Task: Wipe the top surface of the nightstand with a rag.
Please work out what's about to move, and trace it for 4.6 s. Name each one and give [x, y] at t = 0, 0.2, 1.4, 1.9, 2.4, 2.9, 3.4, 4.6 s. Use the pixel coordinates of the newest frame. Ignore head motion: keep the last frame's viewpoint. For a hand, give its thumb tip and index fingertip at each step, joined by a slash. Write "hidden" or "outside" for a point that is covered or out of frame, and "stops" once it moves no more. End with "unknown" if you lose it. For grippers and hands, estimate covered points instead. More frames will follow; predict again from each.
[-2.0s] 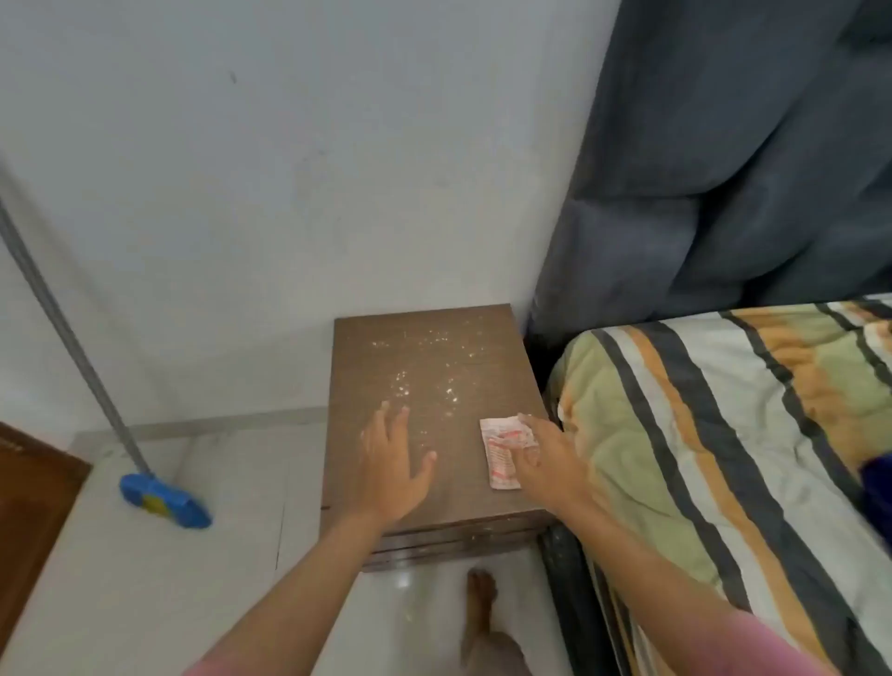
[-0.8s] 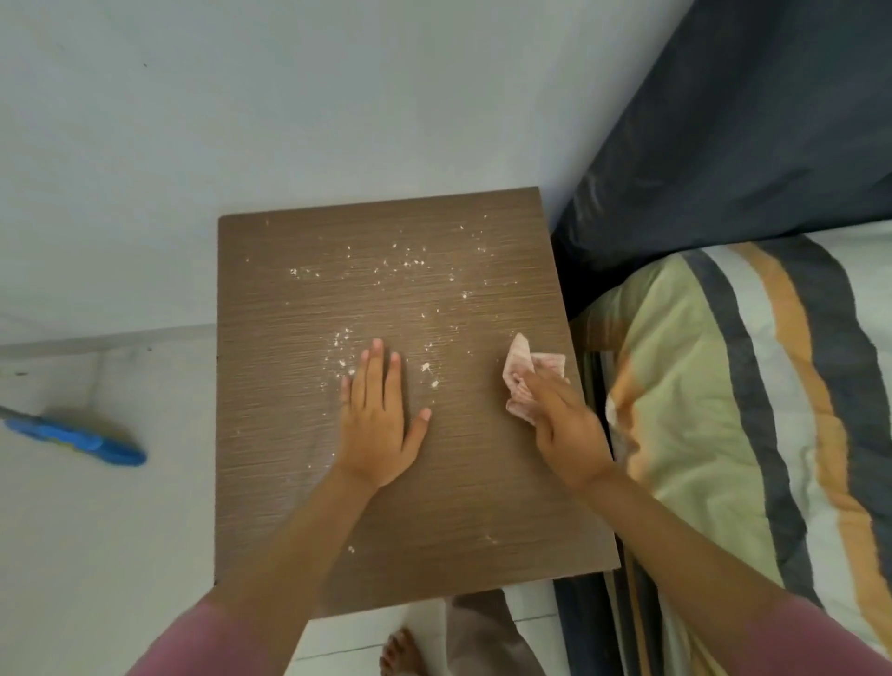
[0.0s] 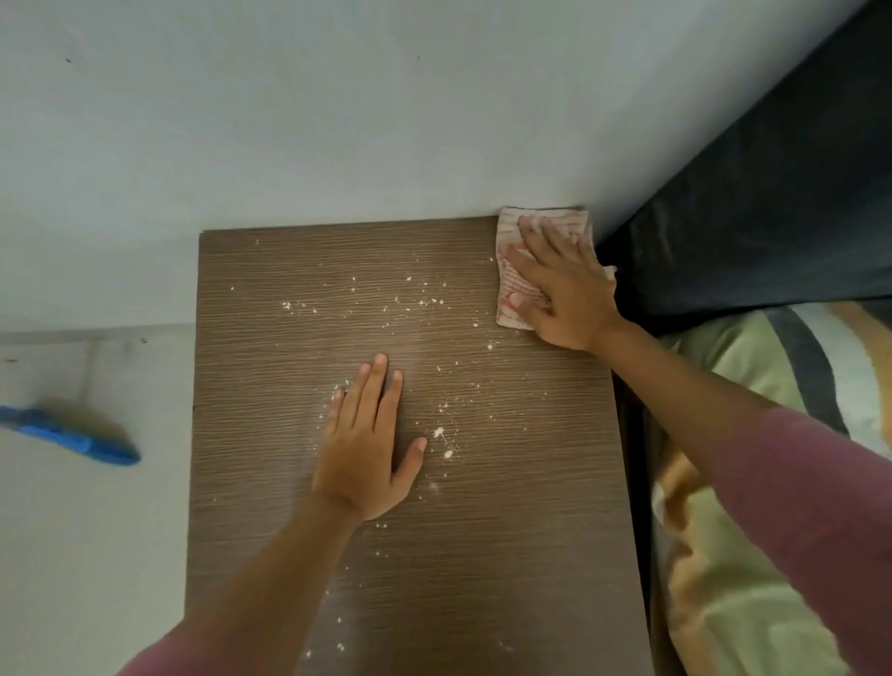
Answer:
red and white striped rag: [541, 265] [536, 291] [540, 570] [546, 637] outside [549, 521] [539, 225] [454, 327]
left hand: [419, 437]/[392, 373] [420, 435]/[392, 373] [459, 619]/[428, 547] [462, 625]/[429, 552] [460, 626]/[427, 552] [411, 527]/[371, 454] [379, 409]/[339, 350] [379, 409]/[339, 349]
right hand: [512, 296]/[507, 245] [510, 326]/[497, 275] [517, 610]/[501, 554] [534, 669]/[511, 629] outside [558, 529]/[545, 503] [550, 240]/[542, 196] [443, 346]/[422, 319]

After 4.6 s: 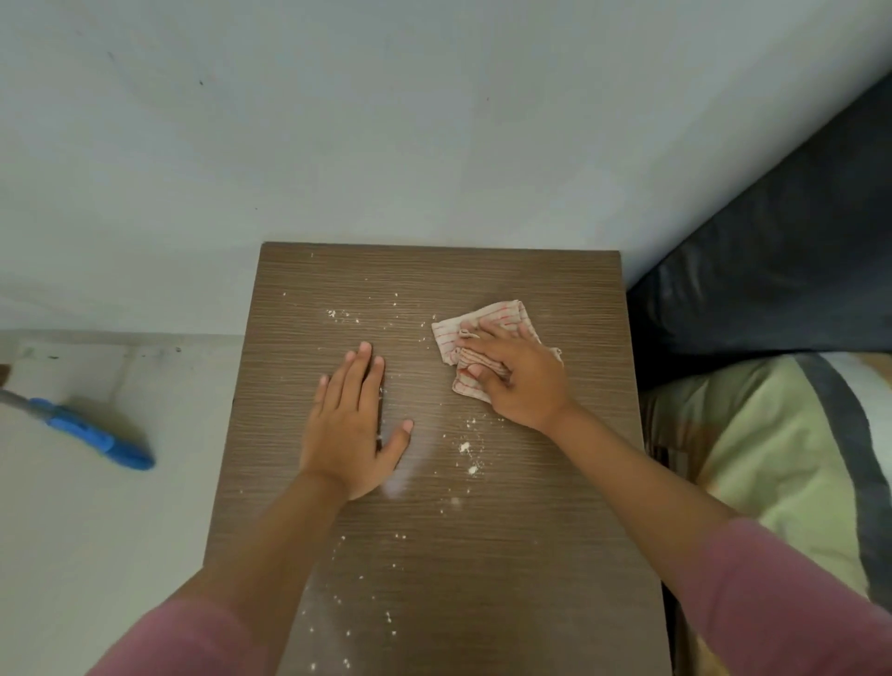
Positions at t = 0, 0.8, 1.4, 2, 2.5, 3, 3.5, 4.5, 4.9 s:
red and white striped rag: [486, 346] [477, 527] [466, 617] outside outside [558, 446] [575, 293] [429, 322] [428, 328]
left hand: [409, 418]/[376, 358] [322, 646]/[280, 566] [321, 648]/[277, 567] [321, 644]/[274, 568] [321, 641]/[277, 566] [349, 426]/[312, 371] [353, 410]/[317, 357] stops
right hand: [474, 364]/[457, 336] [463, 550]/[455, 512] [461, 633]/[442, 601] outside outside [583, 421]/[593, 384] [571, 291]/[594, 264] [420, 326]/[400, 296] [426, 338]/[404, 314]

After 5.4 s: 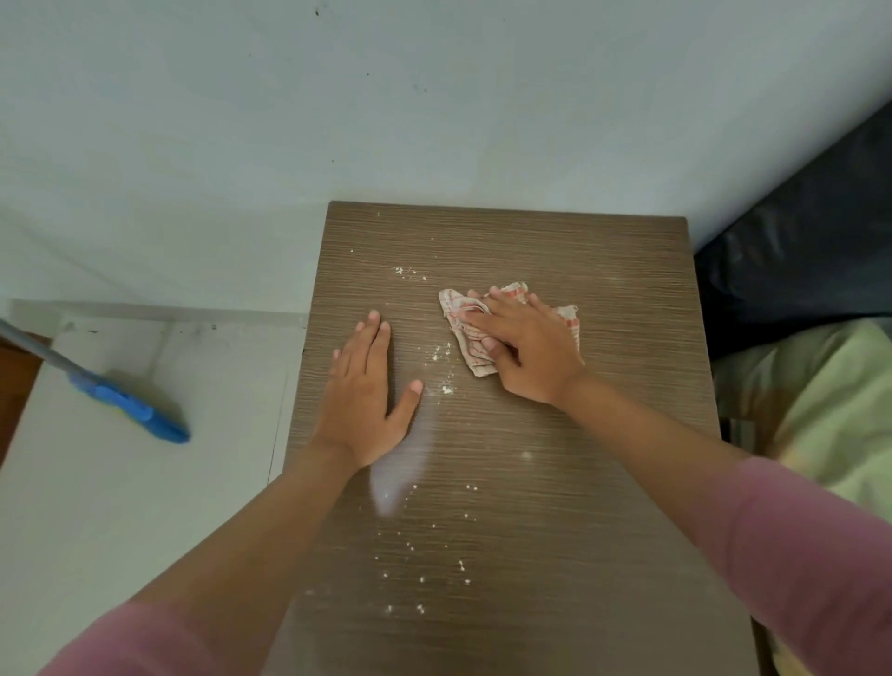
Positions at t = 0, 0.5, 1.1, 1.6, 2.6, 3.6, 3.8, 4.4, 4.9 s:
red and white striped rag: [492, 326] [481, 457] [471, 536] [465, 625] [503, 469] [444, 239] [425, 245] [416, 366] [405, 486]
left hand: [422, 380]/[385, 325] [350, 588]/[326, 514] [351, 585]/[327, 512] [353, 590]/[324, 514] [361, 496]/[334, 425] [397, 382]/[368, 329] [396, 382]/[367, 329] [358, 453]/[336, 397] [341, 588]/[327, 518]
right hand: [489, 337]/[463, 312] [476, 470]/[453, 435] [463, 550]/[439, 504] [460, 637]/[430, 595] [535, 445]/[519, 405] [433, 249]/[427, 217] [417, 258]/[399, 227] [413, 379]/[385, 351] [397, 500]/[375, 466]

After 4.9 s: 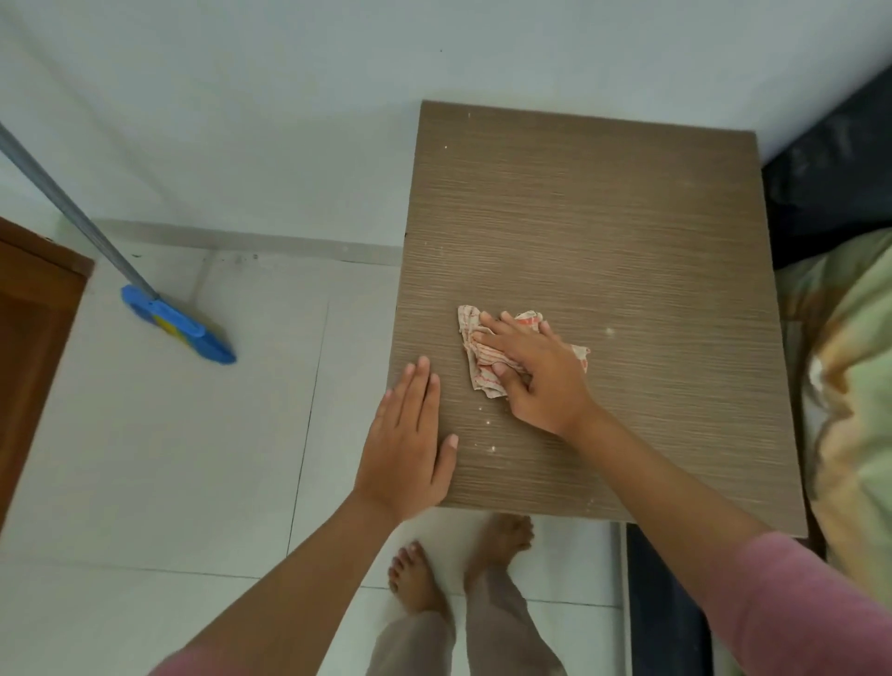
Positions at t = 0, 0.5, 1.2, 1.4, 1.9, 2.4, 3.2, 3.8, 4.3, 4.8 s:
red and white striped rag: [505, 350] [500, 416] [498, 548] [522, 517] [541, 356] [584, 148] [546, 123] [491, 118] [440, 120] [430, 215]
left hand: [449, 432]/[432, 378] [436, 426]/[430, 377] [442, 428]/[428, 378] [441, 428]/[427, 379] [446, 404]/[435, 358] [466, 269]/[441, 223] [466, 271]/[439, 228] [467, 269]/[439, 227] [466, 268]/[439, 226] [431, 414]/[412, 364]
right hand: [497, 362]/[477, 332] [492, 431]/[470, 398] [513, 541]/[489, 513] [537, 502]/[514, 480] [549, 338]/[549, 319] [589, 136]/[594, 112] [537, 149]/[541, 114] [491, 145]/[483, 116] [446, 148]/[424, 116] [442, 243]/[411, 213]

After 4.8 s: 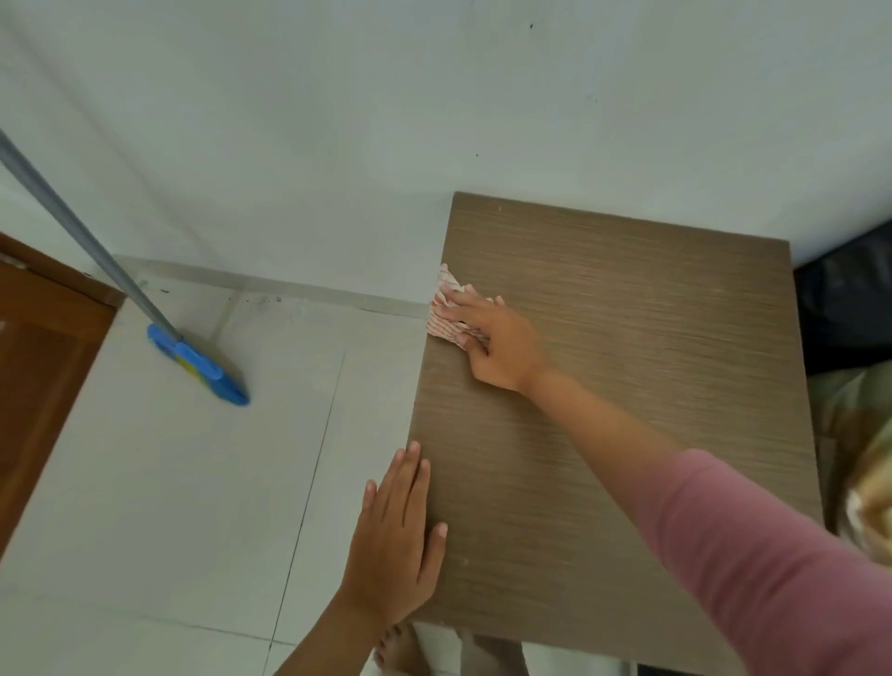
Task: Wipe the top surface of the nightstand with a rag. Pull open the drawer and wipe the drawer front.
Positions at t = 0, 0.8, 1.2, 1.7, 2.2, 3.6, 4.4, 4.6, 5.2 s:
red and white striped rag: [456, 309] [432, 458] [430, 544] [504, 590] [424, 522] [514, 659] [515, 632] stops
left hand: [443, 521]/[426, 462] [395, 596]/[389, 528] [395, 598]/[383, 529] [395, 605]/[382, 532] [402, 617]/[383, 533] [423, 599]/[404, 539] [421, 604]/[408, 550] [421, 604]/[409, 554] [417, 639]/[411, 615]
right hand: [465, 337]/[437, 307] [443, 494]/[416, 462] [447, 580]/[413, 553] [527, 611]/[505, 581] [448, 559]/[411, 527] outside/[503, 656] [529, 662]/[513, 620] [525, 648]/[510, 629] [527, 649]/[511, 628]

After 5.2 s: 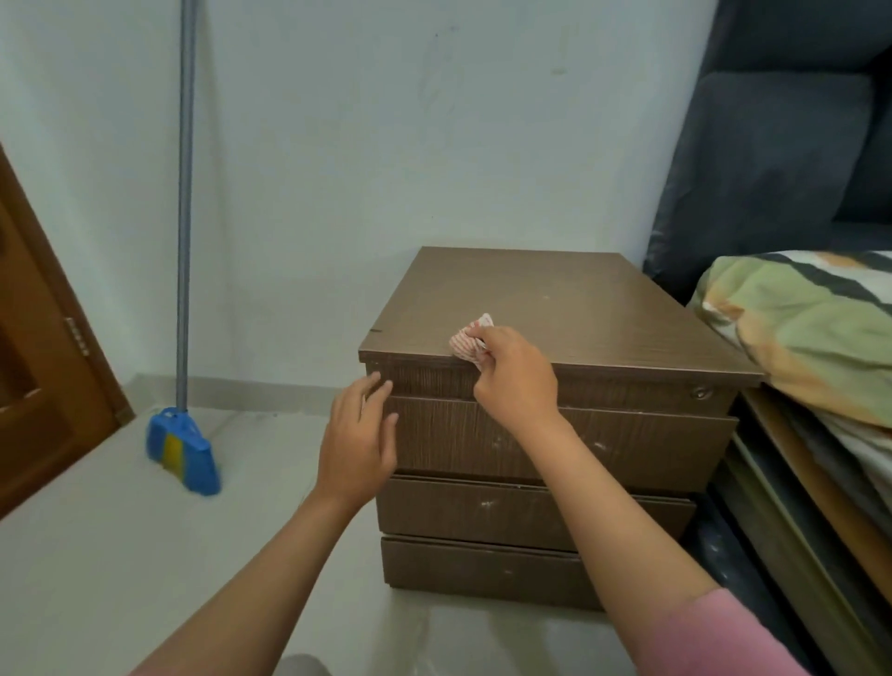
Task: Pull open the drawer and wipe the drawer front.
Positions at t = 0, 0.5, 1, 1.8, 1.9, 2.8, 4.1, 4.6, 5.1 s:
red and white striped rag: [471, 342] [472, 341] [456, 370] [473, 399] [494, 400] [664, 412] [710, 435] [713, 468] [684, 447]
brown wooden top drawer: [578, 442] [521, 448] [549, 456] [543, 454] [549, 455] [543, 459] stops
left hand: [392, 415]/[388, 386] [386, 416]/[385, 395] [369, 415]/[380, 402] stops
right hand: [485, 358]/[468, 333] [487, 362]/[469, 331] [474, 389]/[461, 352] [462, 424]/[469, 396] [483, 421]/[490, 395] [660, 429]/[663, 407] [676, 447]/[709, 418] [689, 457]/[743, 451] [652, 438]/[714, 436]

